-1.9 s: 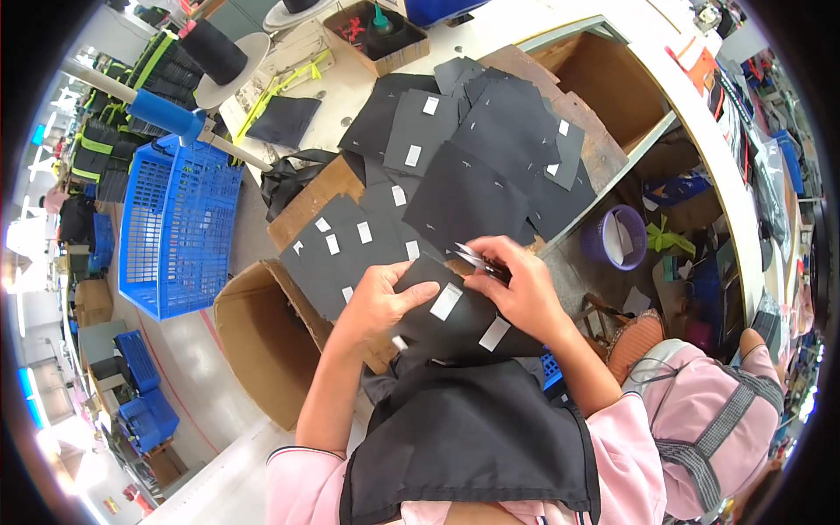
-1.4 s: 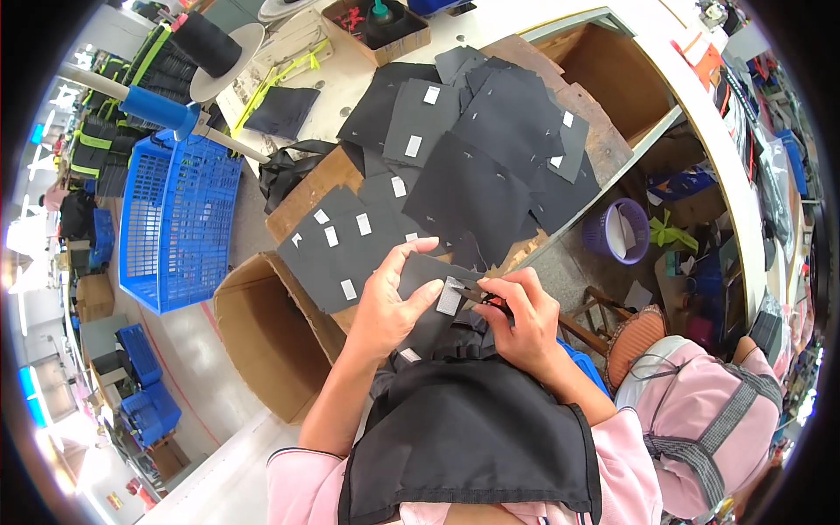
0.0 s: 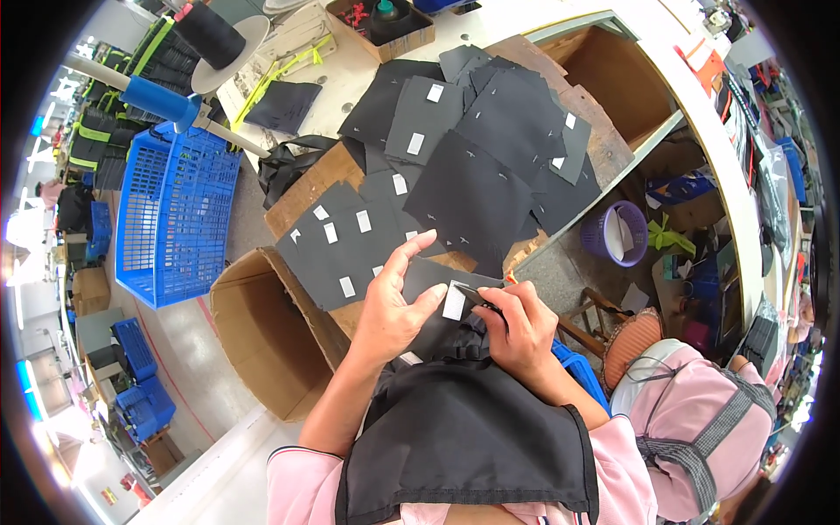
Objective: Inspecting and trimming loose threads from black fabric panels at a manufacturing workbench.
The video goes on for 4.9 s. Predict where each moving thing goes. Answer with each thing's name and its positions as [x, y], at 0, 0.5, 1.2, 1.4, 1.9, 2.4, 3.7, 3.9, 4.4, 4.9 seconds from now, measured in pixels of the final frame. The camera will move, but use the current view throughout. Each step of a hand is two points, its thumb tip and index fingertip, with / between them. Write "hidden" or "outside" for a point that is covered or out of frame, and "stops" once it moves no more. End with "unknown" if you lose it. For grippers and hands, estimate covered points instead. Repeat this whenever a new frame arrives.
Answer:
thread snips with orange cord: [482, 301] [499, 289] [492, 303] [481, 297] [483, 298] [480, 308] [485, 303] [484, 305] [482, 281] [567, 242]
black fabric panel with white patches: hidden [438, 299] [442, 300] [444, 305] [444, 321] [443, 330] [440, 328] [420, 331] [356, 258] [349, 257]
black fabric panel with white patches: [467, 194] [467, 194] [467, 194] [467, 194] [467, 194] [467, 194] [467, 194] [467, 194] [467, 194] [534, 255]
right hand: [481, 308]/[488, 290] [495, 300]/[501, 272] [485, 304]/[494, 280] [481, 306]/[484, 283] [492, 308]/[490, 289] [494, 313]/[485, 298] [496, 307]/[490, 293] [495, 308]/[490, 291] [480, 285]/[488, 248] [551, 249]/[552, 244]

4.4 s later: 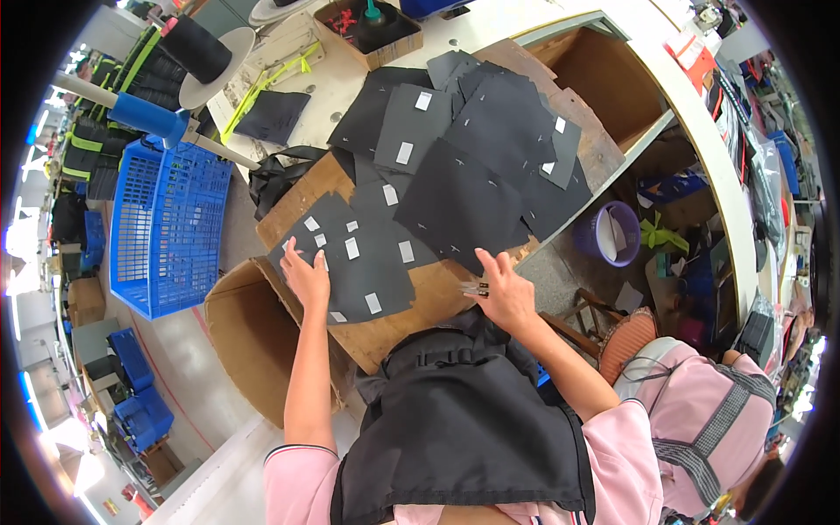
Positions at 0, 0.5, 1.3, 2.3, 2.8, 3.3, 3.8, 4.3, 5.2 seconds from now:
thread snips with orange cord: [478, 289] [562, 251] [592, 254] [495, 294] [521, 293] [500, 265] [500, 296] [489, 304] [498, 314]
black fabric panel with white patches: [458, 203] [524, 266] [484, 285] [445, 308] [446, 299] [441, 325] [442, 325] [438, 334] [438, 265]
left hand: [325, 255]/[293, 240] [446, 274]/[440, 253] [461, 257]/[466, 258] [456, 291]/[460, 284] [450, 291]/[454, 284] [451, 288]/[454, 282] [453, 282]/[456, 293] [453, 292]/[456, 302] [392, 236]/[399, 226]
right hand: [476, 292]/[483, 256] [546, 258]/[547, 253] [574, 251]/[572, 241] [491, 301]/[494, 281] [505, 301]/[510, 270] [483, 285]/[494, 277] [500, 307]/[504, 283] [501, 315]/[499, 295] [480, 303]/[486, 324]

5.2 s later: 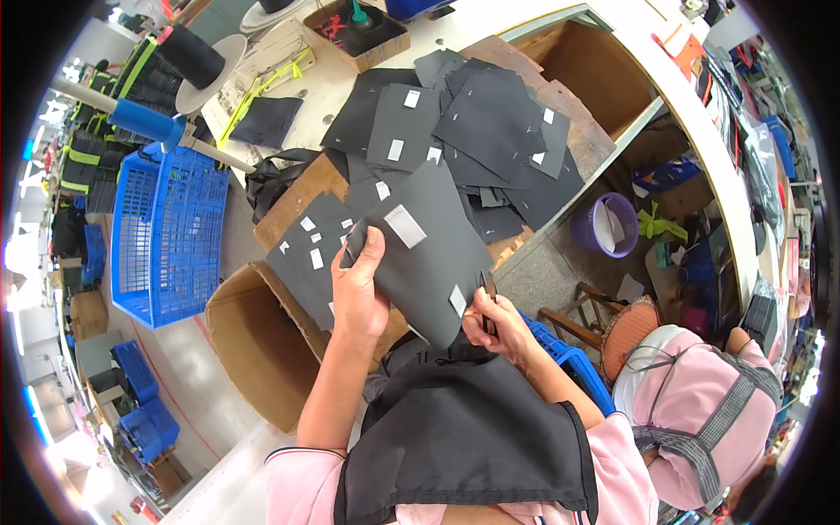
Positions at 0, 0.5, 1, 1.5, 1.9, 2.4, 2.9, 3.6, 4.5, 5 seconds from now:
thread snips with orange cord: [488, 302] [474, 263] [484, 296] [479, 297] [496, 281] [484, 294] [465, 290] [483, 286] [500, 181] [521, 191]
black fabric panel with white patches: [424, 256] [448, 283] [430, 300] [425, 303] [442, 301] [433, 310] [444, 320] [443, 316] [354, 263] [342, 261]
black fabric panel with white patches: [490, 123] [490, 123] [490, 123] [490, 123] [490, 123] [490, 123] [490, 123] [490, 123] [490, 123] [469, 182]
left hand: [375, 228]/[383, 219] [465, 307]/[456, 254] [439, 278]/[441, 271] [437, 281]/[439, 277] [424, 274]/[426, 270] [424, 272]/[427, 285] [435, 274]/[432, 295] [437, 271]/[434, 290] [337, 264]/[287, 241] [404, 210]/[364, 170]
right hand: [470, 292]/[477, 314] [450, 285]/[454, 267] [477, 304]/[484, 280] [478, 297]/[484, 280] [484, 296]/[484, 275] [472, 297]/[481, 270] [479, 304]/[476, 284] [486, 298]/[485, 279] [493, 188]/[508, 163] [520, 197]/[523, 190]

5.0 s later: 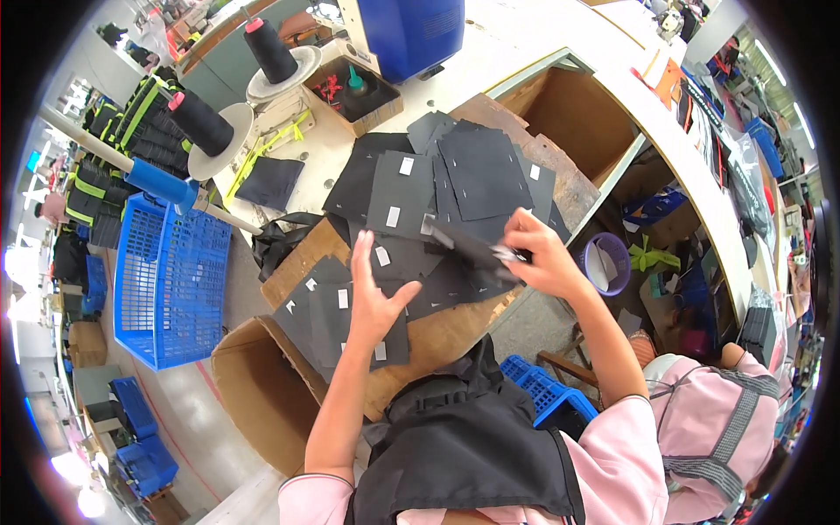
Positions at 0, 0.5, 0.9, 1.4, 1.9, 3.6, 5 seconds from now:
thread snips with orange cord: [513, 255] [556, 299] [480, 337] [475, 343] [475, 349] [498, 323] [495, 334]
black fabric panel with white patches: [466, 249] [471, 316] [421, 337] [433, 367] [433, 371] [447, 366] [416, 325]
left hand: [408, 275]/[372, 237] [434, 333]/[434, 315] [440, 348]/[436, 331] [450, 367]/[442, 349] [446, 371]/[446, 357] [441, 341]/[444, 330] [368, 304]/[371, 291]
right hand: [513, 259]/[515, 253] [530, 313]/[529, 304] [476, 347]/[478, 324] [480, 353]/[478, 336] [483, 356]/[480, 340] [473, 335]/[479, 337] [474, 337]/[482, 345]

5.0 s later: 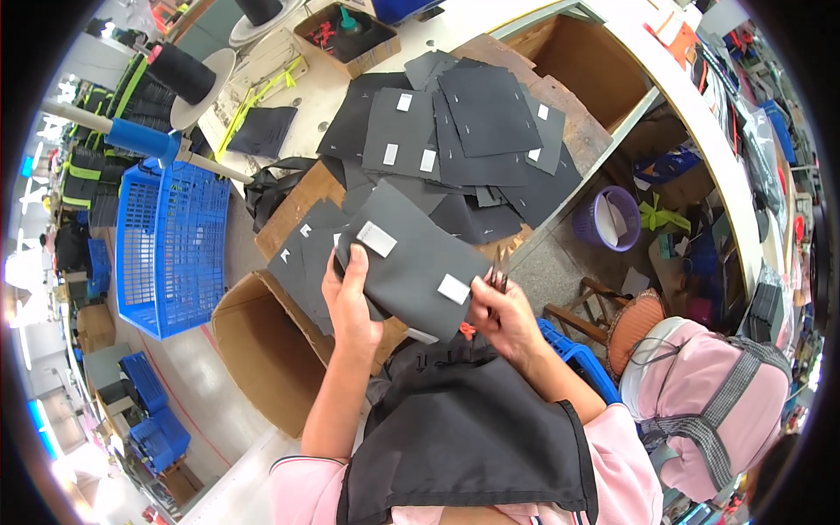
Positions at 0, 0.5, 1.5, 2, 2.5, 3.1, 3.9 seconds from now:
thread snips with orange cord: [497, 278] [467, 253] [481, 294] [504, 284] [458, 258] [467, 288] [477, 298]
black fabric panel with white patches: [409, 266] [453, 305] [418, 293] [427, 299] [412, 308] [413, 303] [409, 312]
left hand: [356, 245]/[361, 232] [448, 309]/[438, 273] [443, 289]/[413, 237] [410, 277]/[415, 264] [423, 282]/[425, 276] [426, 282]/[429, 283] [430, 286]/[432, 288]
right hand: [475, 281]/[483, 290] [452, 268]/[453, 248] [482, 302]/[485, 283] [481, 303]/[479, 284] [442, 259]/[432, 245] [467, 297]/[467, 275] [480, 305]/[481, 285]

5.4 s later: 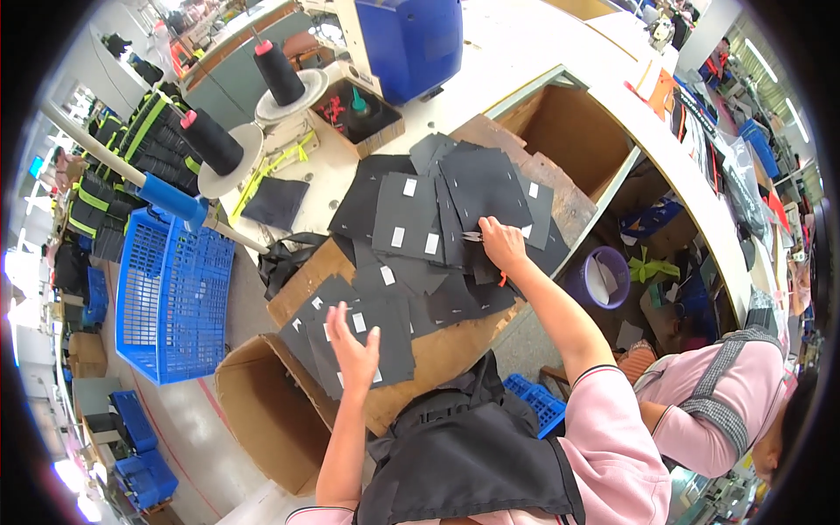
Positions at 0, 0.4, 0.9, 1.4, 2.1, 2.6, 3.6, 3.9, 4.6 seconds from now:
thread snips with orange cord: [475, 236] [459, 234] [534, 287] [512, 305] [455, 347] [458, 353] [434, 324] [453, 348] [444, 361]
black fabric panel with white patches: [484, 188] [484, 188] [456, 312] [449, 354] [416, 375] [417, 387] [454, 361] [433, 362] [436, 375]
left hand: [375, 333]/[341, 305] [414, 324]/[393, 293] [417, 308]/[400, 264] [417, 331]/[416, 323] [410, 336]/[417, 340] [419, 350]/[426, 347] [423, 356]/[420, 337] [395, 344]/[399, 347] [404, 350]/[407, 370]
right hand: [485, 236]/[487, 228] [465, 236]/[474, 229] [521, 296]/[520, 293] [500, 314]/[505, 314] [452, 355]/[454, 334] [459, 358]/[460, 342] [422, 327]/[429, 332] [442, 354]/[443, 331] [450, 366]/[443, 349]

